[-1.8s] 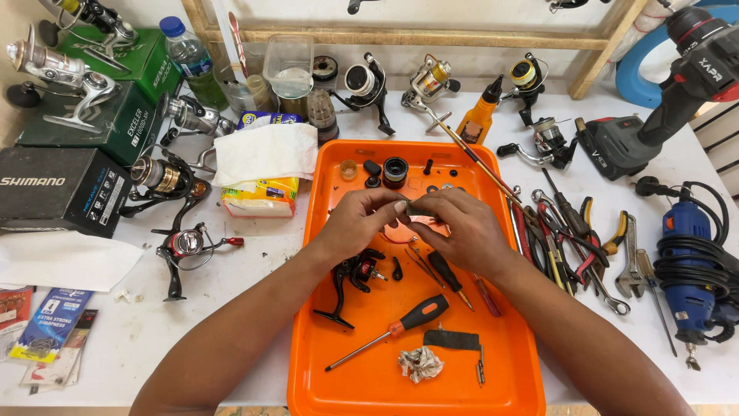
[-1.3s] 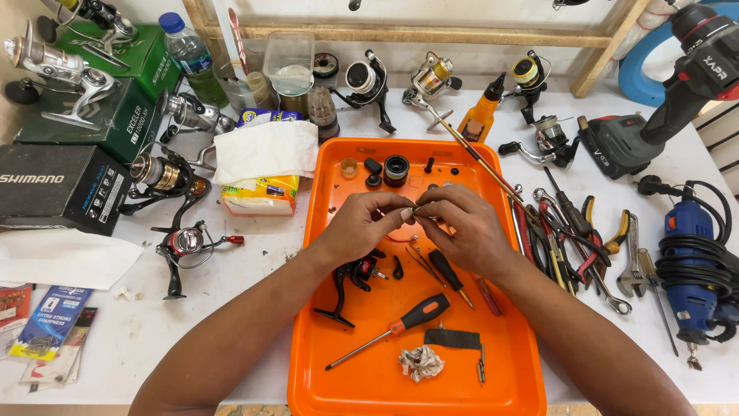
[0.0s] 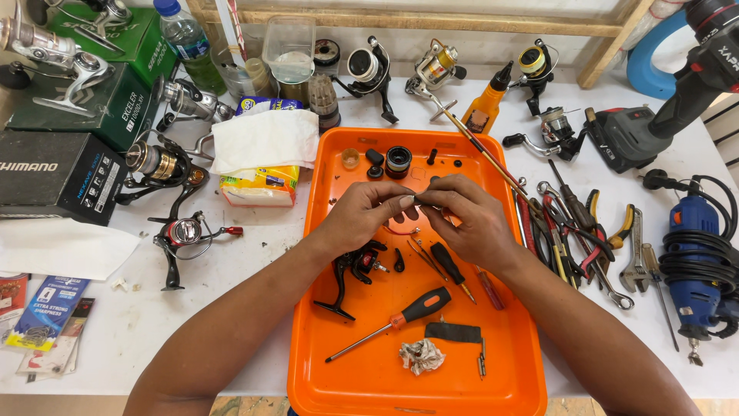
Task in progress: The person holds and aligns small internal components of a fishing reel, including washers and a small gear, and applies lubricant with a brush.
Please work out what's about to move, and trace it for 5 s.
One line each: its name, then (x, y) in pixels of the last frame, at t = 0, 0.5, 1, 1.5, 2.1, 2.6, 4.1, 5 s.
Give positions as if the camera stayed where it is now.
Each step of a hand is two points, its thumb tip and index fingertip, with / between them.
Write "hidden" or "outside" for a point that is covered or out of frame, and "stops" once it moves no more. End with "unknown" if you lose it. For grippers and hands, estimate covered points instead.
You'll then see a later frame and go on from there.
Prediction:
left hand: (412, 198)/(422, 198) (414, 203)/(424, 201) (414, 206)/(423, 203) (414, 203)/(418, 204) (413, 203)/(418, 206) (414, 206)/(415, 203) (411, 203)/(415, 221) (405, 193)/(415, 214)
right hand: (424, 201)/(419, 195) (427, 202)/(423, 197) (425, 203)/(425, 201) (425, 204)/(423, 202) (424, 206)/(423, 204) (427, 206)/(425, 201) (435, 205)/(414, 214) (433, 197)/(429, 191)

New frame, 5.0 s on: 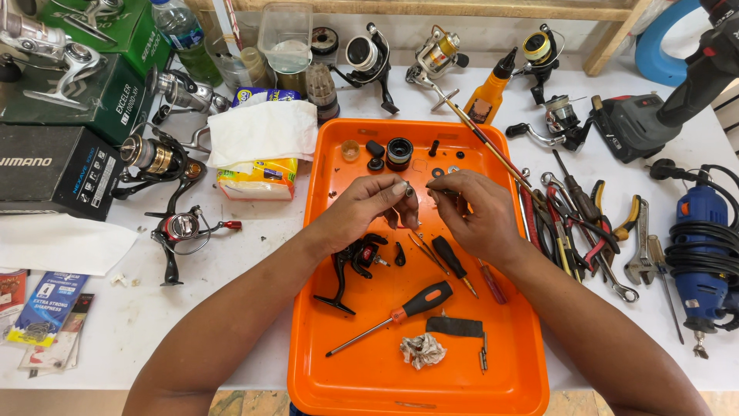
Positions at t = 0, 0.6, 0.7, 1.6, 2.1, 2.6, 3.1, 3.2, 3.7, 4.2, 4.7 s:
small silver metal roller: (409, 188) (413, 191) (414, 191) (419, 194) (421, 196) (421, 198) (422, 206) (421, 209) (421, 213) hidden hidden
small dark piece of sandpaper: (431, 188) (429, 191) (430, 190) (428, 191) (429, 192) (430, 192) (427, 201) (425, 203) (425, 213) stops
left hand: (406, 185)/(416, 207) (411, 190)/(424, 199) (412, 191)/(427, 198) (418, 200)/(428, 186) (418, 199)/(428, 186) (421, 198)/(427, 187) (422, 205)/(424, 199) (422, 209)/(424, 204) stops
right hand: (434, 189)/(430, 183) (438, 190)/(430, 190) (437, 192)/(430, 187) (432, 192)/(432, 186) (431, 191)/(433, 187) (433, 190)/(436, 187) (426, 202)/(431, 191) (428, 206)/(430, 194) (427, 216)/(427, 201) (431, 209)/(434, 202) (428, 216)/(427, 209)

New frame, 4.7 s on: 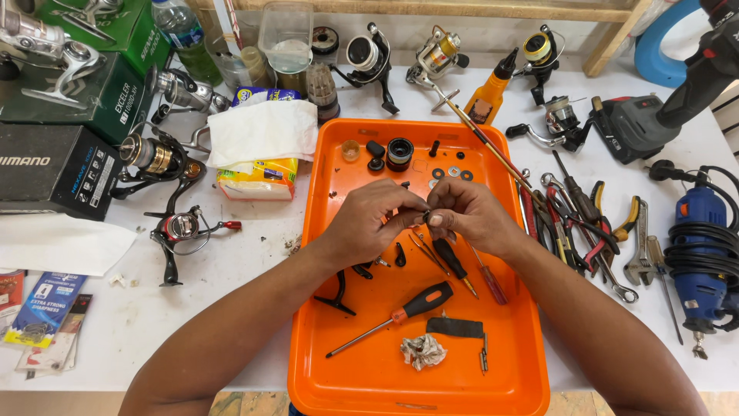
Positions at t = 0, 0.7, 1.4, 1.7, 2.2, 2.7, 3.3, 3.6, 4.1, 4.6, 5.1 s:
small dark piece of sandpaper: (427, 215) (424, 207) (423, 213) (424, 213) (429, 214) (436, 190) (434, 190) (429, 209) (426, 204) (433, 218) (433, 218)
left hand: (423, 213)/(424, 210) (425, 214)/(425, 211) (429, 220)/(428, 218) (428, 219)/(428, 216) (427, 218)/(428, 214) (419, 205)/(421, 199) (423, 209)/(425, 201) (425, 209)/(429, 206) (418, 199)/(421, 195) (410, 203)/(411, 201) (415, 209)/(420, 211)
right hand: (429, 216)/(428, 209) (428, 203)/(433, 220) (428, 210)/(438, 222) (428, 211)/(438, 223) (429, 211)/(438, 222) (441, 187)/(439, 200) (441, 193)/(441, 189) (430, 211)/(435, 207) (429, 204)/(432, 202) (431, 197)/(428, 186) (420, 209)/(420, 204)

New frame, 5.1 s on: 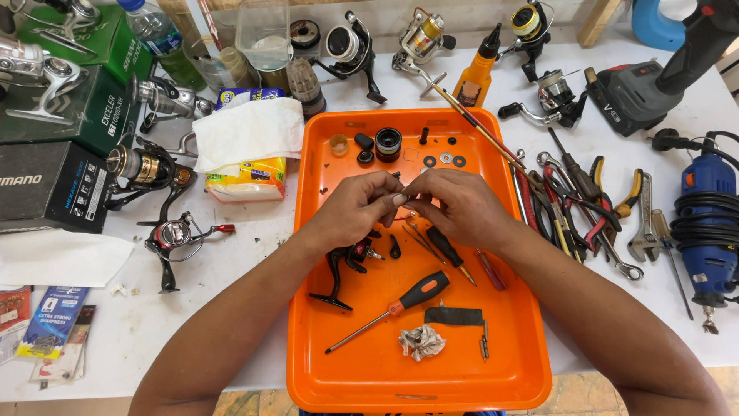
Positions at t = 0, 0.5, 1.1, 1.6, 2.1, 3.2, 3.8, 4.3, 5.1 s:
small silver metal roller: (408, 198) (412, 187) (415, 180) (417, 176) (420, 172) (410, 182) (406, 182) (417, 174) (416, 179)
left hand: (402, 199)/(408, 202) (404, 193)/(388, 201) (376, 175)/(386, 159) (385, 176)/(384, 163) (395, 182)/(387, 191) (402, 187)/(406, 185) (407, 191)/(407, 186) (407, 218)/(408, 207) (392, 230)/(397, 219)
right hand: (407, 199)/(406, 194) (415, 186)/(415, 180) (421, 179)/(422, 172) (423, 175)/(424, 171) (424, 172)/(419, 164) (408, 186)/(406, 169) (410, 186)/(403, 182) (420, 173)/(419, 164) (416, 180)/(412, 174)

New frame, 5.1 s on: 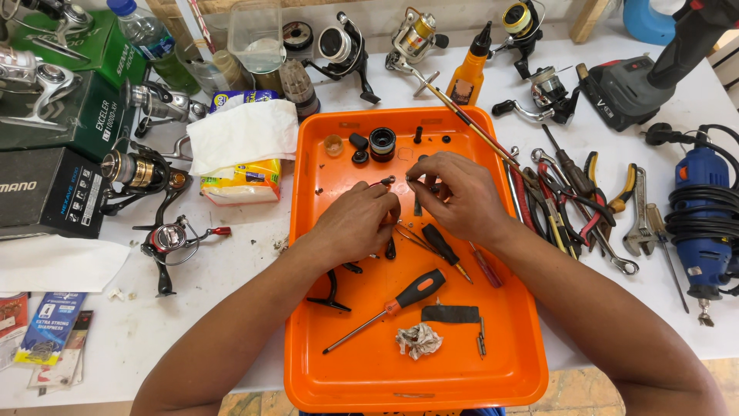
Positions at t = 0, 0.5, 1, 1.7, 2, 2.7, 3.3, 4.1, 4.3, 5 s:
small silver metal roller: (409, 178) (409, 183) (409, 183) (403, 187) (402, 187) (401, 188) (404, 192) stops
red bail wire with black arm: (386, 210) (373, 185) (362, 156) (361, 159) (360, 160) (363, 160) (361, 162) (356, 160) stops
left hand: (388, 229)/(393, 218) (394, 206)/(393, 199) (392, 193)/(399, 178) (396, 191)/(400, 186) (396, 194)/(399, 190) (395, 194)/(401, 186) (397, 195)/(399, 196) stops
right hand: (410, 178)/(405, 173) (412, 184)/(411, 177) (413, 185)/(411, 179) (409, 183)/(402, 181) (407, 186)/(401, 182) (404, 186)/(401, 180) (406, 191)/(406, 187) (408, 196)/(409, 194) stops

